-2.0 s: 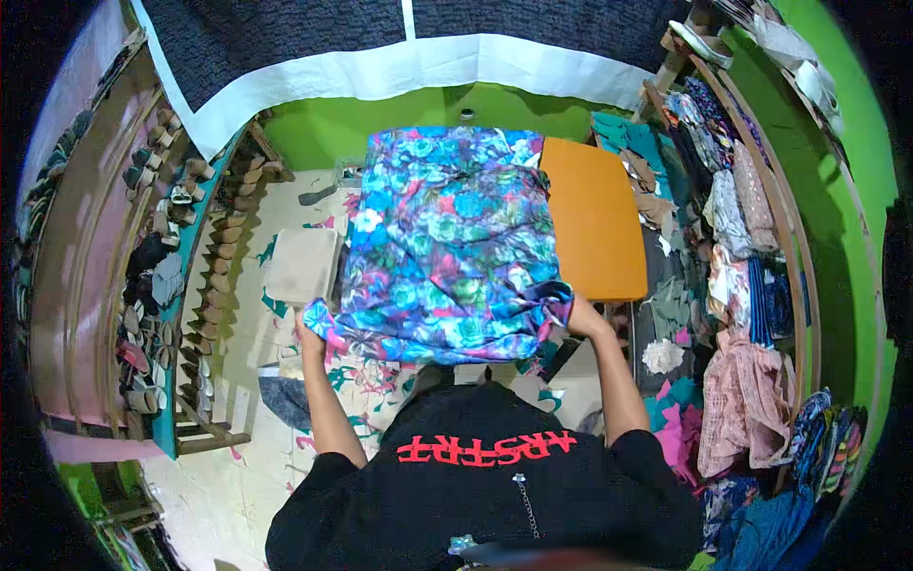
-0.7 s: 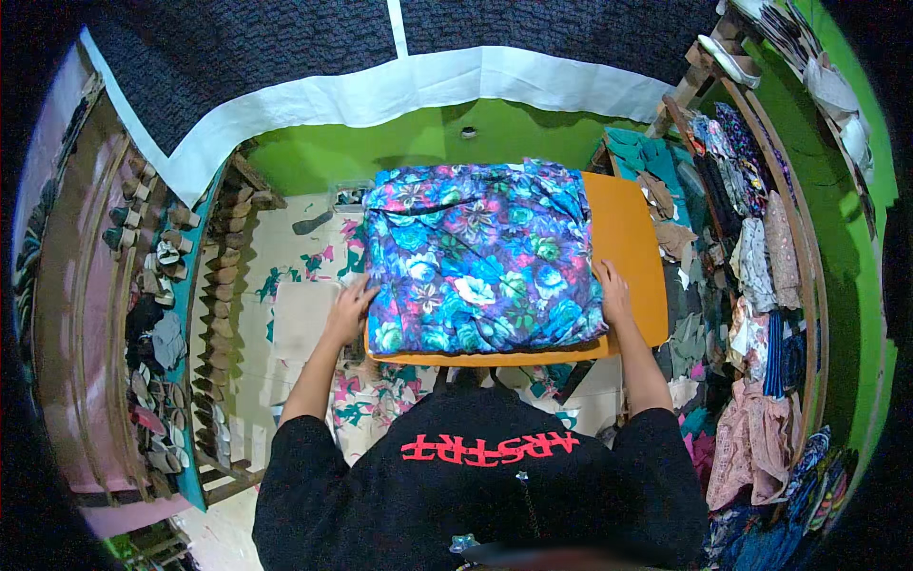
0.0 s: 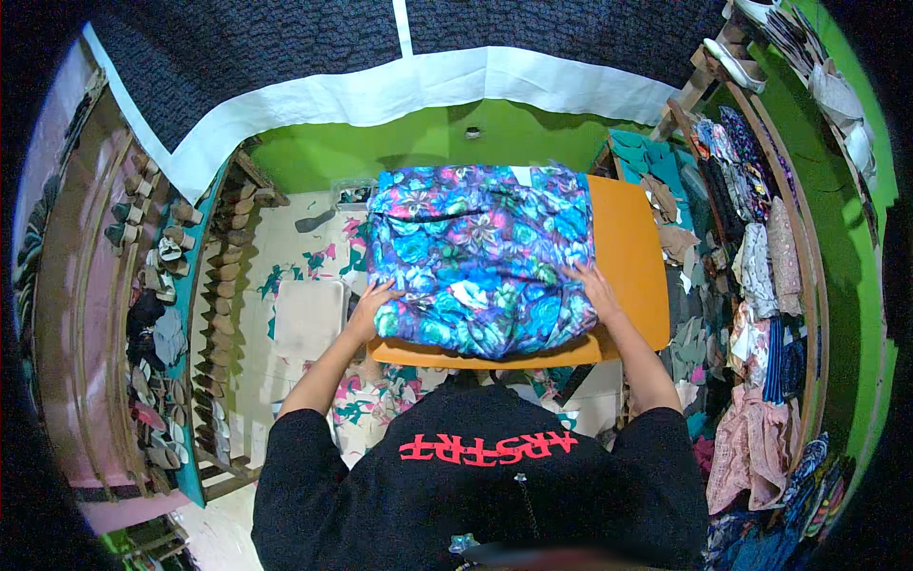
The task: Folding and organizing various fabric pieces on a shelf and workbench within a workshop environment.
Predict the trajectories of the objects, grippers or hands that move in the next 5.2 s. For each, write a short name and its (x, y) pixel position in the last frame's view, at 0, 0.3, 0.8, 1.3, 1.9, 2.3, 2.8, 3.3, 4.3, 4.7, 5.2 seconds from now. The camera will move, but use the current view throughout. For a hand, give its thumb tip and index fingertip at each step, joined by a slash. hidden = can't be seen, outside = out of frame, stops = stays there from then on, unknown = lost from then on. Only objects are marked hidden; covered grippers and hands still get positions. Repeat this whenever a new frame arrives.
blue floral fabric: (482, 261) (494, 286) (505, 277) (503, 278) (494, 272) (495, 264) (492, 263) (486, 264) (481, 266) (485, 283) (485, 280)
left hand: (399, 319)/(400, 299) (393, 360)/(395, 346) (392, 310)/(392, 307) (376, 355)/(390, 333) (373, 336)/(376, 317) (381, 270)/(377, 277) (367, 311)/(364, 291) (376, 292)/(380, 288) (379, 293)/(374, 281) (377, 260)/(373, 254) (385, 332)/(404, 294)
right hand: (587, 285)/(571, 266) (587, 354)/(586, 335) (605, 325)/(604, 318) (625, 342)/(617, 318) (601, 345)/(598, 330) (615, 294)/(606, 295) (621, 334)/(632, 299) (609, 300)/(605, 292) (616, 301)/(610, 289) (620, 268)/(625, 269) (592, 348)/(588, 298)

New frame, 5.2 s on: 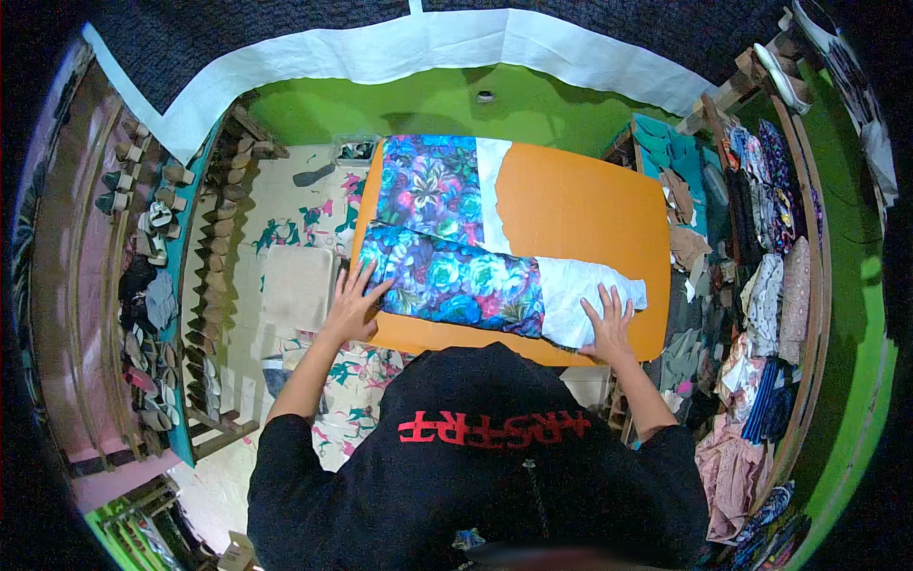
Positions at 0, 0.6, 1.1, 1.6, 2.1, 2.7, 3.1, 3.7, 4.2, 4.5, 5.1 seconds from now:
blue floral fabric: (478, 271) (474, 268) (476, 250) (471, 260) (473, 249) (484, 292) (486, 277) (495, 274) (524, 282) (541, 286) (556, 291)
left hand: (369, 317)/(390, 280) (360, 243)/(352, 230) (393, 291)/(383, 248) (361, 270)/(361, 249) (366, 289)/(373, 253) (357, 256)/(357, 254) (371, 274)/(352, 260) (381, 249)/(388, 245) (458, 274)/(451, 253) (511, 329)/(513, 289) (503, 311)/(517, 277)
right hand: (582, 351)/(586, 301) (611, 257)/(611, 248) (540, 322)/(539, 266) (569, 278)/(564, 265) (542, 316)/(542, 270) (599, 288)/(592, 274) (529, 304)/(535, 257) (485, 308)/(489, 262) (467, 280)/(456, 266) (514, 266)/(545, 259) (500, 285)/(523, 255)

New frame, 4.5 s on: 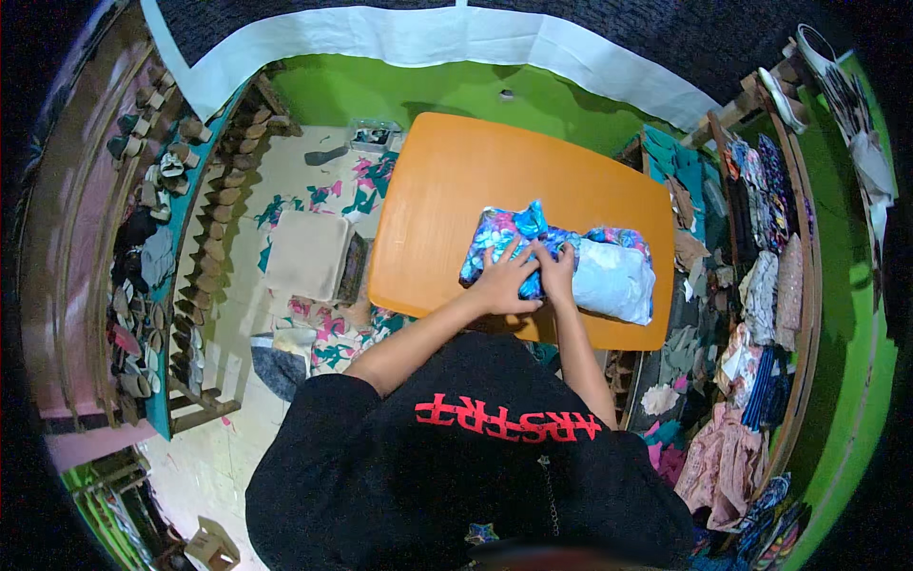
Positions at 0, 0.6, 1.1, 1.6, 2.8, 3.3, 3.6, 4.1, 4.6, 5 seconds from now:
blue floral fabric: (562, 264) (578, 268) (576, 269) (611, 268) (630, 271) (634, 274) (636, 279) (622, 285) (633, 327) (761, 426)
left hand: (532, 302)/(537, 263) (522, 287)/(538, 255) (508, 265)/(476, 250) (601, 316)/(590, 270) (625, 305)/(639, 279) (622, 317)/(640, 292) (617, 311)/(633, 288) (605, 313)/(589, 297) (612, 326)/(607, 312) (744, 408)/(751, 388)
right hand: (538, 243)/(564, 242) (529, 255)/(552, 228) (513, 296)/(552, 252) (599, 314)/(601, 297) (631, 306)/(645, 289) (636, 309)/(648, 310) (636, 276)/(656, 241) (628, 293)/(637, 284) (627, 346)/(636, 347) (736, 452)/(745, 452)

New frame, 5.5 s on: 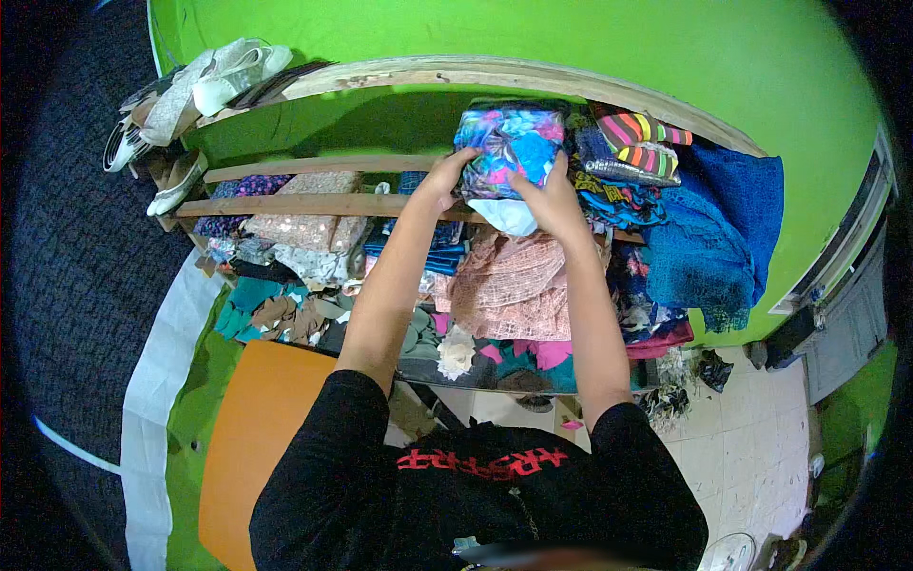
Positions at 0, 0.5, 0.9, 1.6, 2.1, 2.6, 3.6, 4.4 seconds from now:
blue floral fabric: (511, 160) (509, 172) (521, 172) (500, 178) stops
left hand: (478, 150)/(486, 159) (487, 160)/(465, 156) (526, 158)/(511, 124) (330, 379)/(347, 373) outside outside outside outside
right hand: (512, 173)/(556, 156) (510, 234)/(539, 205) (513, 234)/(531, 207) (342, 408)/(338, 401) outside outside outside outside

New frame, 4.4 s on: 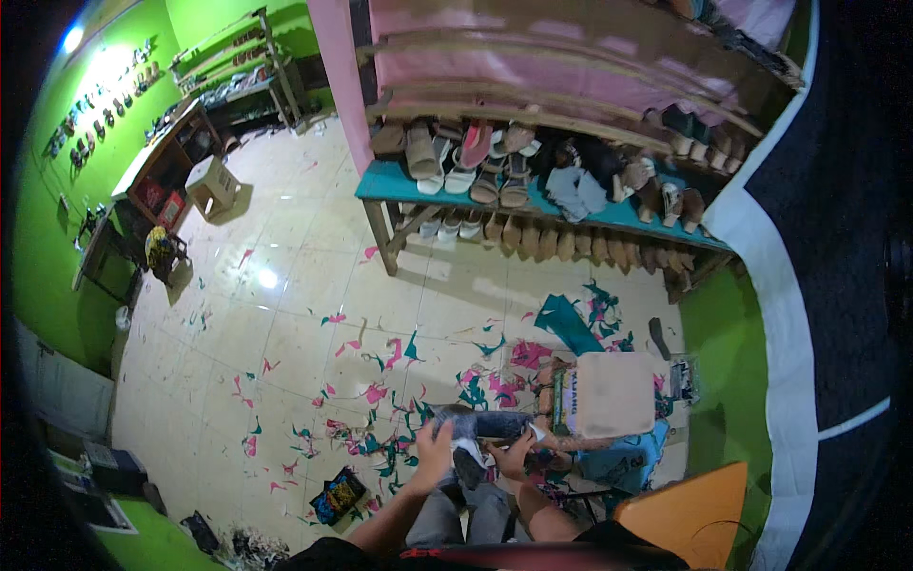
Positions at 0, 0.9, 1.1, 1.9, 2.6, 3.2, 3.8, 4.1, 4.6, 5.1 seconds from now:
gray fabric with cream backing: (481, 431) (495, 531) (580, 522) (665, 517) (791, 517) outside outside stops
left hand: (448, 425)/(451, 433) (357, 402)/(380, 407) (457, 380)/(478, 385) (661, 401)/(663, 408) unknown
right hand: (492, 442)/(524, 424) (638, 527)/(643, 517) (707, 531)/(715, 521) (760, 530)/(760, 525) unknown

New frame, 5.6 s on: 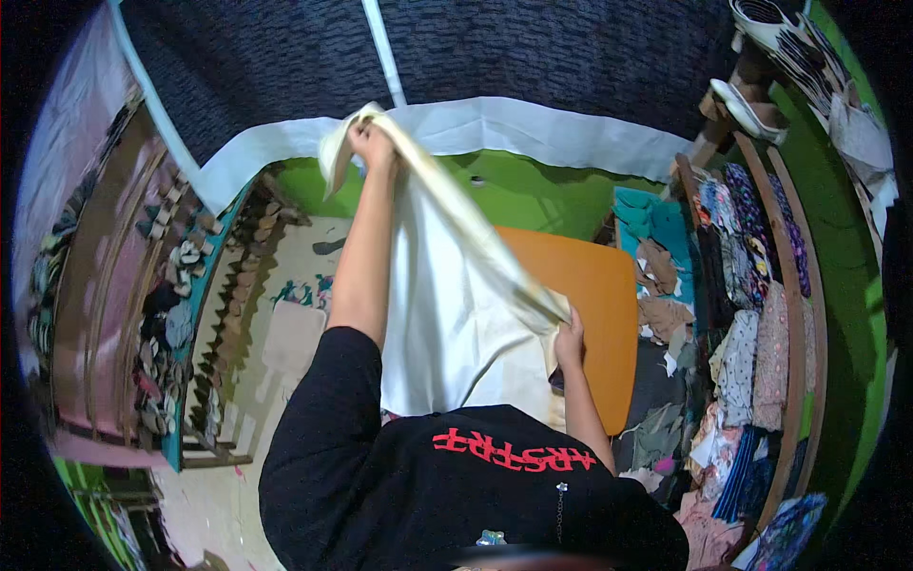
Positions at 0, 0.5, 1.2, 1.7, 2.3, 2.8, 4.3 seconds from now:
gray fabric with cream backing: (456, 293) (499, 308) (485, 334) (474, 347) (467, 391) (462, 402) (477, 344)
left hand: (373, 123)/(363, 119) (440, 305)/(415, 286) (405, 354)/(385, 335) (387, 384)/(344, 379) (361, 435)/(352, 419) (367, 458)/(367, 452) (330, 251)/(354, 245)
right hand: (562, 323)/(565, 303) (564, 347)/(574, 345) (579, 358)/(599, 348) (565, 409)/(600, 417) (557, 468)/(562, 467) (518, 498)/(524, 493) (662, 339)/(650, 304)

